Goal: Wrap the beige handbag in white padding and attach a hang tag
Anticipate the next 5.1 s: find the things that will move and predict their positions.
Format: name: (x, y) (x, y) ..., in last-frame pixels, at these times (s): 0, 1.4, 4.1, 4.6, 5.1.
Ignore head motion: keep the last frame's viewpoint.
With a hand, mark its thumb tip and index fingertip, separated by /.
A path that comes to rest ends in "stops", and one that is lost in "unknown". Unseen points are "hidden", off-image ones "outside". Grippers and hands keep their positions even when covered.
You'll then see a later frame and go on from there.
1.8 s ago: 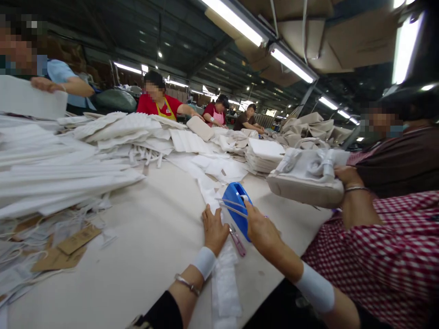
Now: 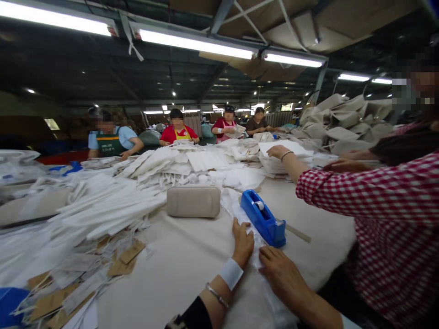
beige handbag with wrapped handles: (193, 201) (193, 201) hidden outside outside
left hand: (250, 234)/(249, 224) (244, 227)/(248, 223) unknown
right hand: (265, 268)/(258, 263) (267, 249)/(262, 256) unknown

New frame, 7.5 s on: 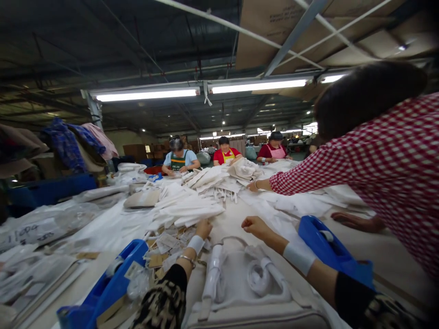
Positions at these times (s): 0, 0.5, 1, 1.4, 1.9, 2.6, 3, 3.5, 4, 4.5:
brown paper hang tag: hidden (237, 200) (248, 226) (251, 240) (262, 252) (261, 240) (269, 229) (248, 244) (254, 242) (251, 241)
left hand: (216, 215)/(214, 215) (237, 198)/(232, 199) (256, 208)/(247, 207) (258, 207)/(250, 206) (260, 216)/(261, 199) (240, 205)/(235, 195) (234, 212)/(233, 204) (233, 243)/(243, 243) (239, 247)/(236, 243) (241, 245)/(238, 245)
right hand: (240, 227)/(242, 228) (237, 213)/(235, 197) (250, 224)/(249, 223) (255, 225)/(257, 230) (256, 224)/(252, 224) (247, 209)/(249, 221) (248, 208)/(248, 212) (237, 235)/(241, 240) (245, 245)/(240, 248) (238, 239)/(242, 244)

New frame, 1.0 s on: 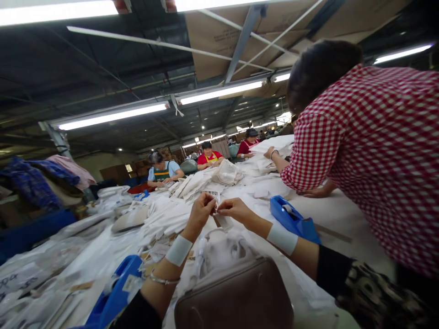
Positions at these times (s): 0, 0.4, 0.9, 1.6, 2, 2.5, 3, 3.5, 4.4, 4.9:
brown paper hang tag: (216, 216) (217, 225) (224, 231) (228, 224) (238, 215) (230, 233) (234, 230) (233, 230) (224, 221) (222, 221)
left hand: (219, 200)/(214, 202) (217, 200)/(214, 200) (216, 205)/(218, 193) (209, 202)/(205, 194) (210, 209)/(209, 203) (216, 235)/(224, 233) (223, 237)/(221, 235) (224, 235)/(222, 237) (216, 225)/(214, 222) (214, 221)/(210, 221)
right hand: (218, 214)/(218, 214) (218, 213)/(222, 217) (220, 212)/(219, 213) (214, 203)/(219, 213) (219, 203)/(222, 206) (221, 229)/(225, 231) (228, 235)/(225, 239) (222, 232)/(226, 235) (223, 220)/(224, 222) (220, 219)/(221, 222)

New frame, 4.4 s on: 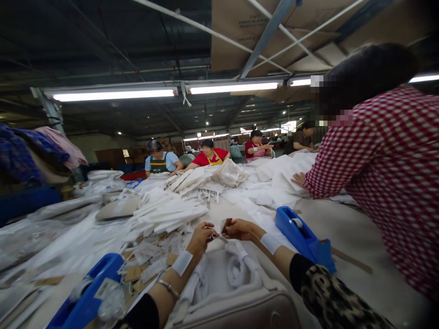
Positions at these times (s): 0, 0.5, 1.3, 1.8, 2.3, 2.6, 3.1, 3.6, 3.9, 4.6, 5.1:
brown paper hang tag: (225, 227) (221, 226) (215, 229) (214, 231) (212, 230) (211, 228) (212, 229) (216, 228) (214, 229) (224, 229) (234, 231)
left hand: (216, 231)/(212, 227) (213, 226)/(209, 225) (204, 226)/(200, 224) (205, 227)/(202, 222) (208, 228)/(206, 221) (207, 226)/(204, 220) (205, 226)/(206, 218) (210, 229)/(209, 228) (209, 233)/(208, 232) (217, 238)/(222, 232) (218, 241)/(225, 239)
right hand: (223, 226)/(224, 228) (219, 223)/(220, 227) (207, 226)/(209, 227) (210, 229)/(213, 228) (209, 230)/(208, 225) (206, 230)/(206, 227) (205, 229)/(207, 228) (209, 225)/(213, 226) (219, 227)/(221, 230) (225, 238)/(222, 237) (232, 239)/(230, 238)

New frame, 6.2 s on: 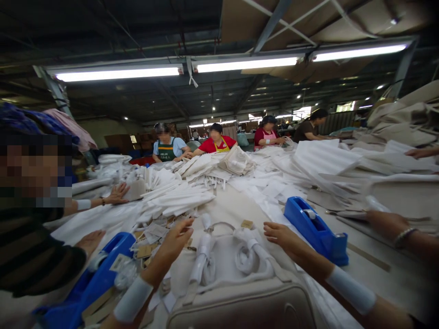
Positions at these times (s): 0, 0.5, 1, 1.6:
beige handbag with wrapped handles: (237, 285) outside outside (190, 308)
left hand: (194, 231)/(196, 223) (181, 328)/(185, 287) (194, 320)/(185, 273) outside/(229, 293)
right hand: (263, 230)/(260, 229) (290, 264)/(273, 259) (287, 256)/(276, 244) (243, 328)/(244, 288)

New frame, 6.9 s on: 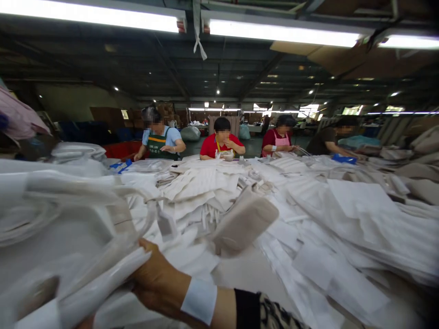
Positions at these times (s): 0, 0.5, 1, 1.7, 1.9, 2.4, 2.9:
flat beige bag with white wrapping: (65, 242) (23, 276) stops
right hand: (103, 258)/(105, 246) outside/(116, 290) unknown

